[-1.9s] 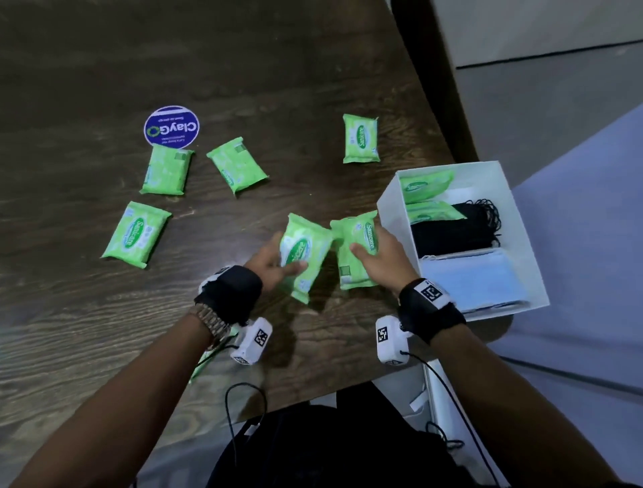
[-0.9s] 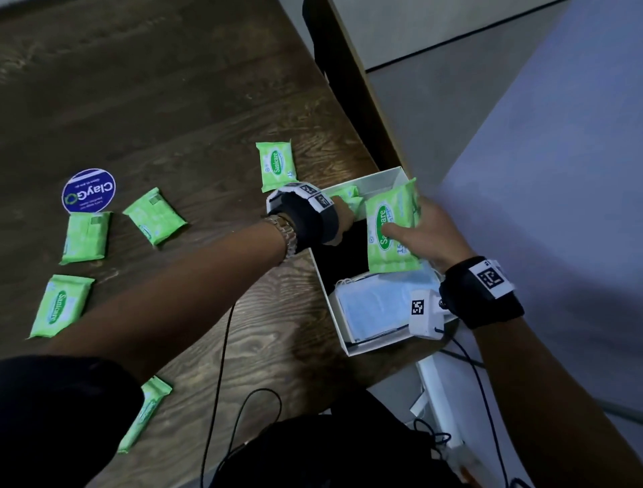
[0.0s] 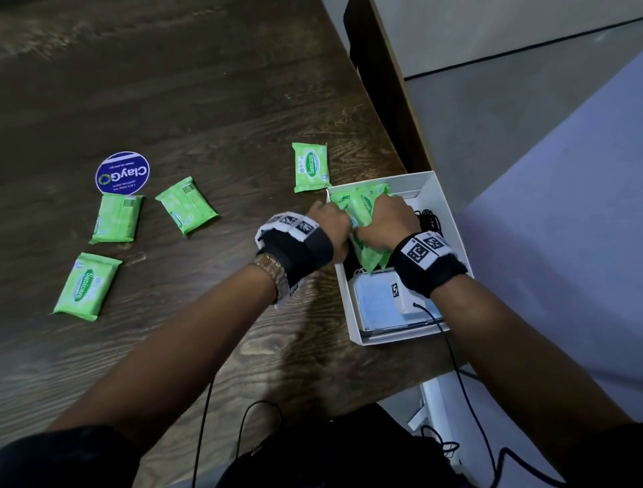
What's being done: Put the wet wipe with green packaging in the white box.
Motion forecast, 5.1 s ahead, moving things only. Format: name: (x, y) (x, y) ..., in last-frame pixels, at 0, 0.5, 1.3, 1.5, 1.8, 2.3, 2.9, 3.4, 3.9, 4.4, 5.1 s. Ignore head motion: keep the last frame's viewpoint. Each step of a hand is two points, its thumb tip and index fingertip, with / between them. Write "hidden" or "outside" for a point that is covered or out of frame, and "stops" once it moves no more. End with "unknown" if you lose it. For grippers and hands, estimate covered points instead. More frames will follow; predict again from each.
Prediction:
green wet wipe pack: (364, 229) (352, 228) (350, 241) (345, 232) (343, 231) (348, 241) stops
green wet wipe pack: (373, 227) (361, 224) (356, 241) (355, 232) (353, 229) (356, 238) stops
green wet wipe pack: (87, 287) (87, 287) (87, 287) (87, 287) (87, 287) (87, 287) (86, 279) (120, 285) (245, 205) (410, 223) (371, 229)
green wet wipe pack: (164, 400) (164, 400) (164, 400) (164, 400) (164, 400) (164, 400) (137, 408) (165, 327) (262, 205) (423, 217) (380, 227)
left hand: (340, 242)/(338, 235) (357, 296)/(359, 285) (358, 257)/(363, 226) (352, 262)/(379, 246) (361, 268)/(376, 250) (212, 285)/(213, 280) (110, 305)/(83, 283) (133, 299)/(109, 297) (251, 233)/(242, 228) (362, 255)/(372, 250) (358, 264)/(362, 245)
right hand: (356, 232)/(374, 219) (350, 231)/(367, 224) (381, 246)/(376, 234) (376, 264)/(368, 248) (374, 256)/(370, 240) (223, 267)/(232, 255) (172, 414)/(136, 390) (156, 342)/(170, 308) (226, 215)/(260, 205) (408, 233)/(428, 220) (371, 232)/(383, 214)

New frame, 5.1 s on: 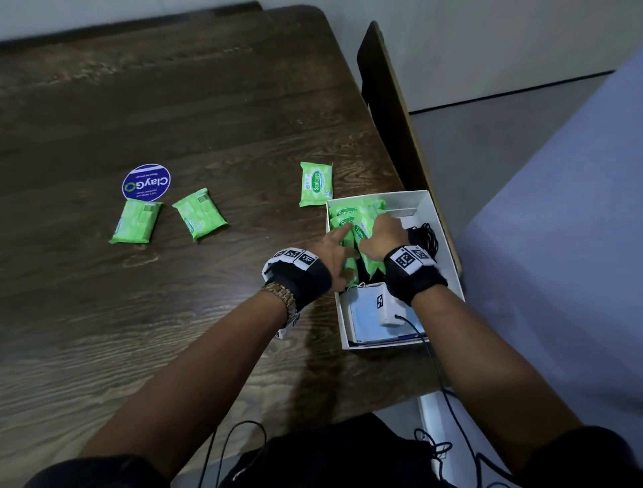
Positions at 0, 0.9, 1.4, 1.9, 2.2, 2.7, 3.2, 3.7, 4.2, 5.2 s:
green wet wipe pack: (366, 241) (361, 256) (359, 246) stops
green wet wipe pack: (375, 239) (373, 254) (370, 244) stops
green wet wipe pack: (137, 221) (137, 221) (137, 221) (137, 221) (136, 219) (154, 220) (201, 229) (343, 174) (396, 243) (385, 258)
green wet wipe pack: (200, 213) (200, 213) (200, 213) (200, 213) (195, 213) (202, 214) (218, 226) (362, 164) (409, 237) (396, 257)
left hand: (351, 273)/(357, 255) (357, 266)/(364, 234) (356, 245)/(350, 210) (232, 222)/(218, 197) (171, 237)/(156, 213) (159, 232)/(136, 223) (200, 226)/(192, 233) (323, 203)/(334, 194) (378, 263)/(384, 252) (371, 253)/(397, 227)
right hand: (365, 243)/(378, 228) (367, 260)/(380, 251) (371, 247)/(384, 242) (225, 221)/(239, 214) (188, 226)/(196, 210) (194, 237)/(200, 211) (201, 231)/(211, 224) (343, 172)/(360, 175) (397, 236)/(409, 232) (396, 240)/(395, 239)

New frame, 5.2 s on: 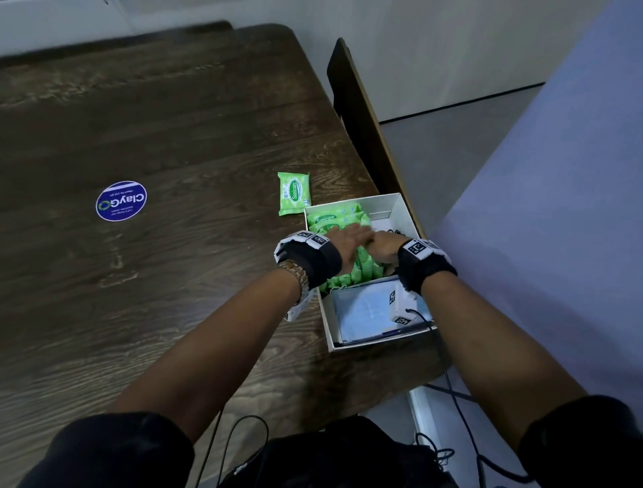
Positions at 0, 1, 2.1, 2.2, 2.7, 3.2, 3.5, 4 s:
green wet wipe pack: (293, 192) (282, 191) (264, 188) (282, 182) (389, 202) (382, 238) (384, 246) (389, 247)
left hand: (351, 255)/(373, 229) (250, 267)/(235, 230) (219, 317)/(220, 268) (222, 306)/(218, 266) (369, 247)/(377, 229) (377, 294)/(384, 255) (377, 280)/(372, 236) (349, 237)/(344, 208)
right hand: (373, 241)/(373, 241) (255, 191)/(271, 182) (244, 188)/(259, 187) (264, 186)/(275, 184) (378, 195)/(396, 202) (384, 244)/(385, 253) (388, 245)/(390, 249) (397, 229)/(404, 232)

